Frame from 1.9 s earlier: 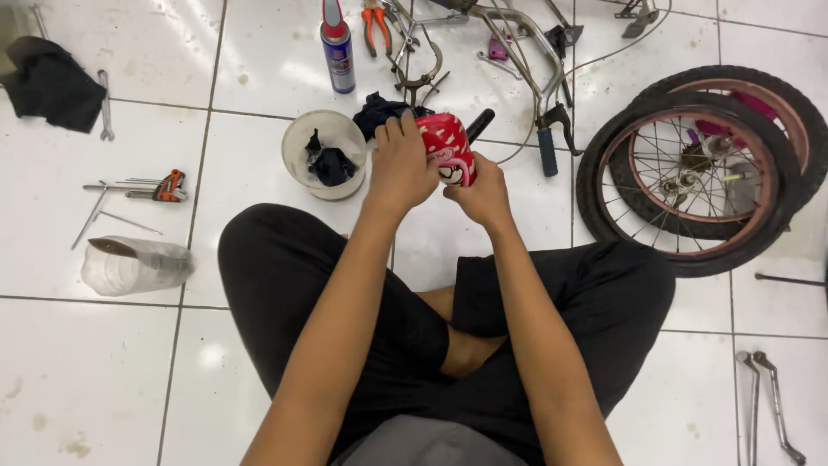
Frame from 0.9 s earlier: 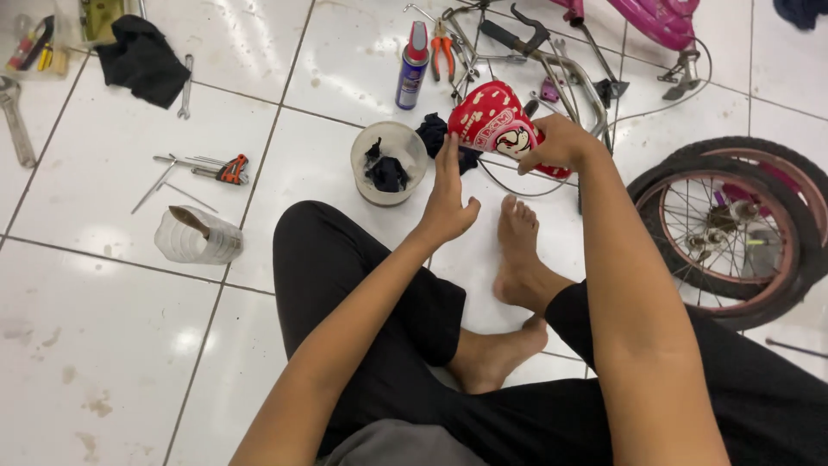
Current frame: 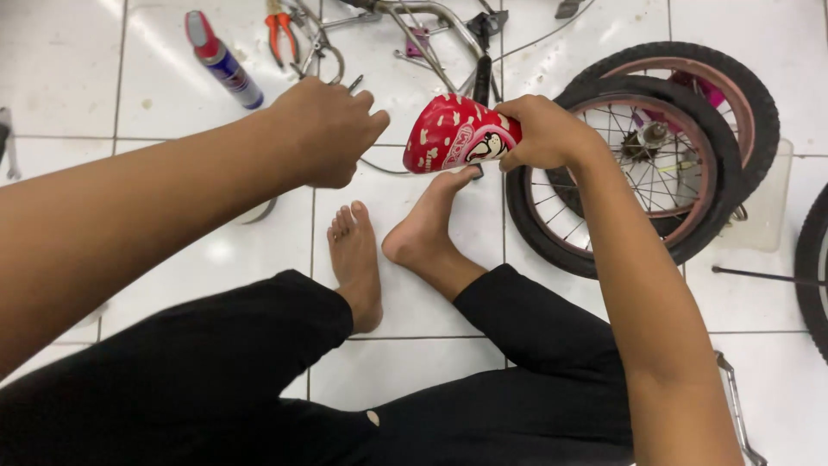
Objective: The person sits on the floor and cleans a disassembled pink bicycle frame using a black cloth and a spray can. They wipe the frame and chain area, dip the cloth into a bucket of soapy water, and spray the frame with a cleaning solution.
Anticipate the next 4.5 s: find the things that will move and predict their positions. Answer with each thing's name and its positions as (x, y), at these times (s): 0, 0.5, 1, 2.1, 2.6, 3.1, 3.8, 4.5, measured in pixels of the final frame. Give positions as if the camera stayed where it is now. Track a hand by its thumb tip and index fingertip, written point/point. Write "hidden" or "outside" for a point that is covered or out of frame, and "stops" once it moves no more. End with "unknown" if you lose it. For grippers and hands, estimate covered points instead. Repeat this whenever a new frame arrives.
red patterned bicycle saddle: (459, 135) (573, 58) (583, 42) (608, 51) stops
left hand: (347, 154)/(362, 133) (401, 117)/(413, 110) (433, 30)/(430, 40) outside outside (434, 7)/(437, 33) (305, 40)/(298, 11) (231, 71)/(203, 12)
right hand: (505, 170)/(493, 140) (605, 70)/(607, 51) (601, 66)/(623, 42) (423, 55)/(430, 46) (423, 51)/(431, 56) (432, 48)/(430, 43) outside outside

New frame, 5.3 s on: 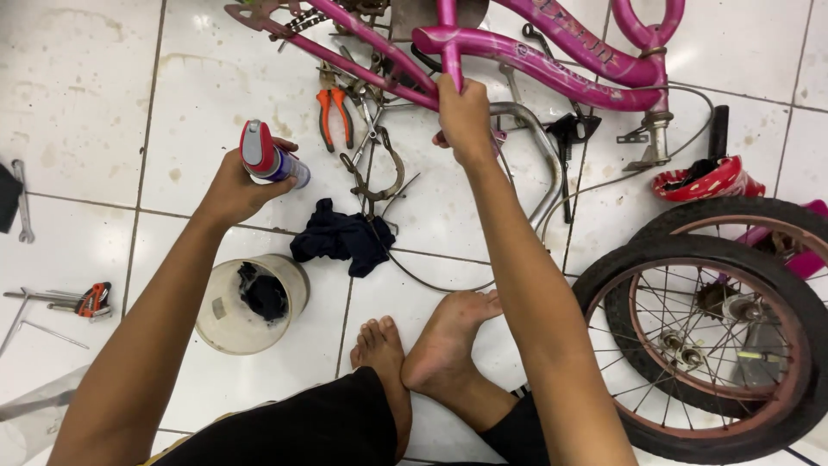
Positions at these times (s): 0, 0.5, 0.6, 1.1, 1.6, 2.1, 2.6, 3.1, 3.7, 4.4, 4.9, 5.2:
pink bicycle frame: (459, 41) (445, 53) stops
blue spray can with red cap: (273, 157) (290, 151) stops
small white plastic bucket: (252, 304) (252, 304) (252, 304) (252, 304) (270, 290) (287, 261) (427, 251) (467, 225) (471, 223) (471, 220) stops
small black cleaning cloth: (263, 293) (263, 293) (263, 293) (263, 293) (263, 293) (263, 293) (263, 293) (263, 293) (449, 216) (443, 208) (447, 215) (442, 208)
left hand: (295, 182)/(293, 152) (310, 176)/(311, 146) (308, 175)/(309, 145) (216, 221)/(212, 198) (198, 299)/(223, 272) (190, 274)/(221, 261) (382, 233)/(373, 231) (431, 203)/(436, 182) (430, 208)/(437, 174) (430, 206)/(440, 182) (422, 202)/(436, 177) (421, 203)/(436, 179)
right hand: (442, 79)/(433, 95) (429, 95)/(425, 119) (427, 92)/(422, 118) (425, 147)/(468, 117) (282, 294)/(287, 273) (312, 276)/(314, 253) (453, 269)/(450, 243) (501, 214)/(498, 196) (447, 239)/(449, 202) (429, 234)/(454, 193) (448, 211)/(451, 199) (430, 223)/(442, 199)

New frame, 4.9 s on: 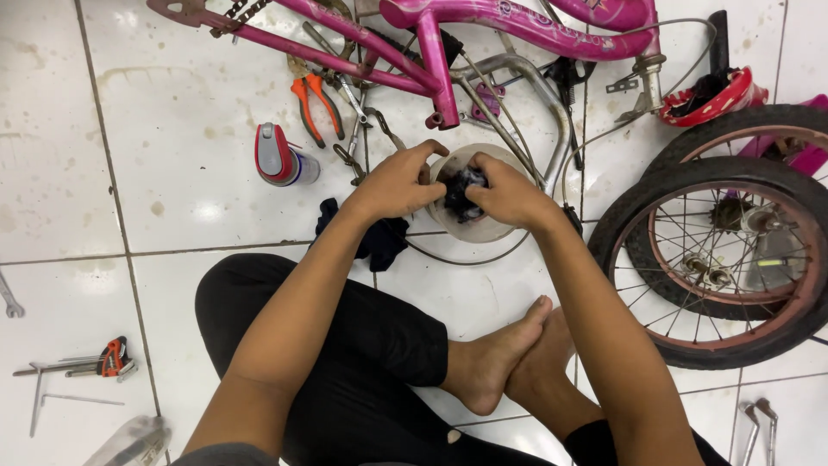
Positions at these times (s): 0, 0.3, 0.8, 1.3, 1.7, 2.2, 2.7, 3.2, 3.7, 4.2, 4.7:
small black cleaning cloth: (462, 193) (451, 184) (459, 180) (450, 181) (450, 177) (455, 182) (454, 174) (447, 183) (461, 178) (465, 170) (460, 171)
left hand: (440, 189)/(446, 157) (440, 190)/(447, 159) (437, 187)/(445, 156) (429, 191)/(435, 155) (431, 190)/(432, 150) (429, 190)/(433, 146) (425, 190)/(432, 153) (423, 189)/(431, 151) (424, 188)/(432, 152) stops
right hand: (466, 190)/(463, 175) (444, 203)/(450, 175) (452, 191)/(453, 176) (445, 191)/(451, 161) (435, 188)/(448, 179) (438, 174)/(447, 159) (434, 183)/(441, 197) (434, 180)/(440, 159) (441, 183)/(442, 167) (454, 190)/(446, 183) (450, 164)/(449, 191)

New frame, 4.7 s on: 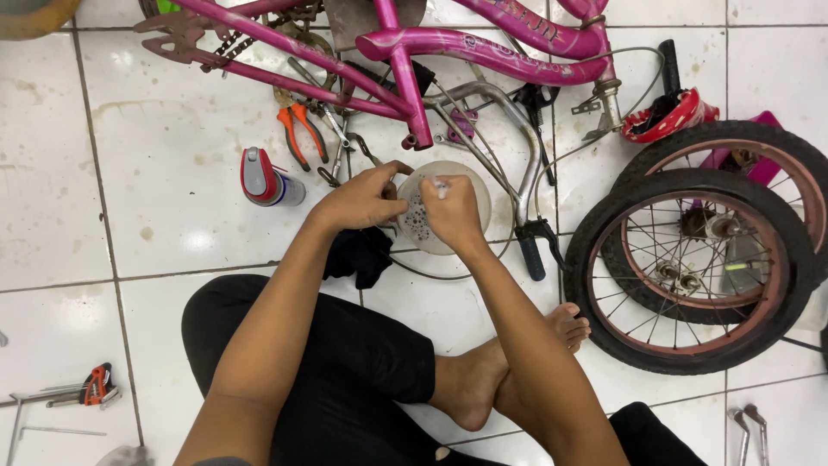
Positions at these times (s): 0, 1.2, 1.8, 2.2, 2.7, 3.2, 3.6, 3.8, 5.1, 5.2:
small black cleaning cloth: (439, 189) (424, 194) (414, 191) (417, 191) (423, 200) (428, 208) (468, 51) (437, 3) (442, 29) (456, 29)
left hand: (403, 207)/(412, 177) (408, 208)/(412, 179) (405, 208)/(403, 178) (404, 209)/(395, 184) (402, 212)/(394, 196) (413, 196)/(373, 154) (414, 126)/(370, 108) (423, 122)/(409, 107) (426, 135)/(402, 114) (425, 136)/(403, 113)
right hand: (429, 182)/(428, 208) (408, 210)/(416, 179) (405, 203)/(414, 175) (406, 201)/(413, 180) (412, 205)/(417, 199) (426, 221)/(437, 203) (450, 72)/(457, 49) (432, 23)/outside (437, 32)/(436, 27) (455, 29)/(455, 21)

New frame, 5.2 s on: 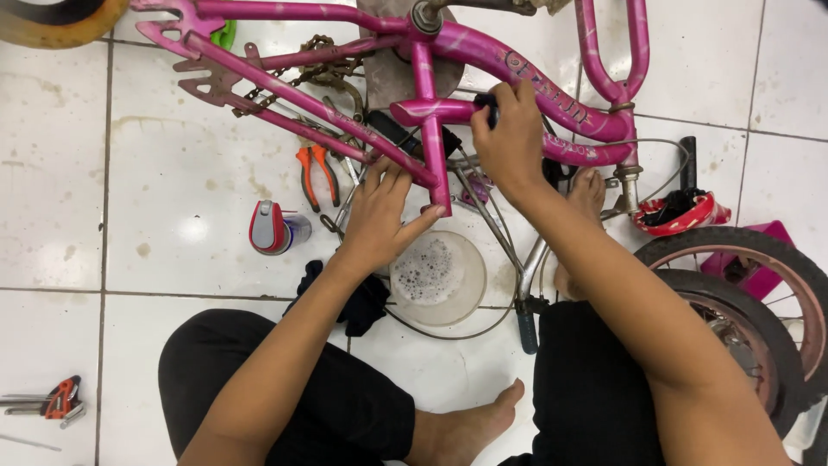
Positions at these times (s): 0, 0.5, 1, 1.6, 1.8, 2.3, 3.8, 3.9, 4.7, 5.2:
small black cleaning cloth: (486, 106) (504, 113) (503, 114) (433, 68) (430, 92) (424, 82) (433, 63) (436, 101) (473, 112) (467, 110)
right hand: (486, 106)/(486, 98) (502, 112)/(504, 105) (500, 112)/(500, 100) (421, 76)/(427, 60) (419, 96)/(417, 83) (421, 89)/(415, 65) (432, 67)/(426, 42) (432, 105)/(427, 83) (467, 112)/(468, 93) (461, 110)/(460, 96)

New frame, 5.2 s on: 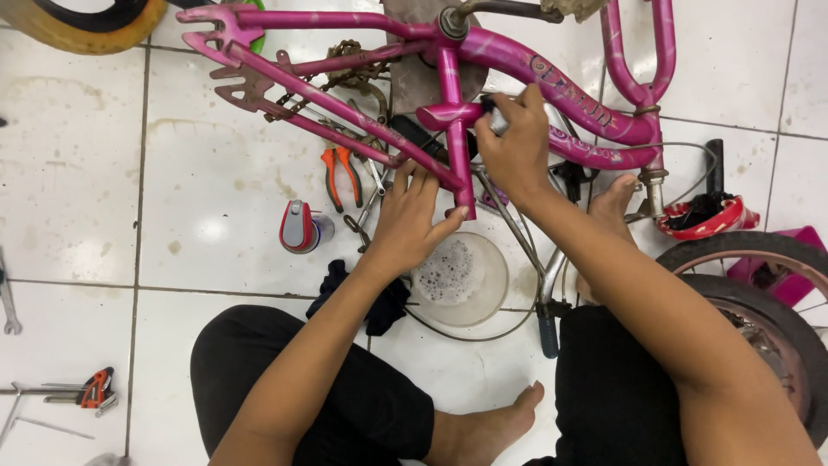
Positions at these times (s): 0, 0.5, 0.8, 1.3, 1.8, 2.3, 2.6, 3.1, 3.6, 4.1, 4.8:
pink bicycle frame: (461, 115) (461, 115) (456, 118) (470, 118) (471, 122) (473, 121) (475, 122) (479, 124) (471, 123) (469, 120) (466, 116)
small black cleaning cloth: (493, 113) (547, 131) (470, 113) (549, 124) (596, 151) (615, 154) (583, 151) (628, 158) (583, 152) (506, 126) (475, 155)
left hand: (464, 209)/(446, 179) (463, 213)/(441, 165) (465, 210)/(444, 186) (468, 211)/(450, 194) (473, 222)/(451, 180) (474, 215)/(451, 200) (475, 215)/(454, 201) (477, 217)/(458, 201) (481, 218)/(455, 199) (482, 233)/(455, 180) (477, 230)/(451, 172)
right hand: (486, 113)/(485, 99) (542, 136)/(548, 118) (465, 119)/(464, 96) (541, 134)/(556, 109) (585, 156)/(596, 140) (611, 159)/(620, 142) (578, 159)/(577, 142) (620, 159)/(623, 152) (579, 155)/(582, 147) (498, 135)/(502, 124) (470, 174)/(466, 158)

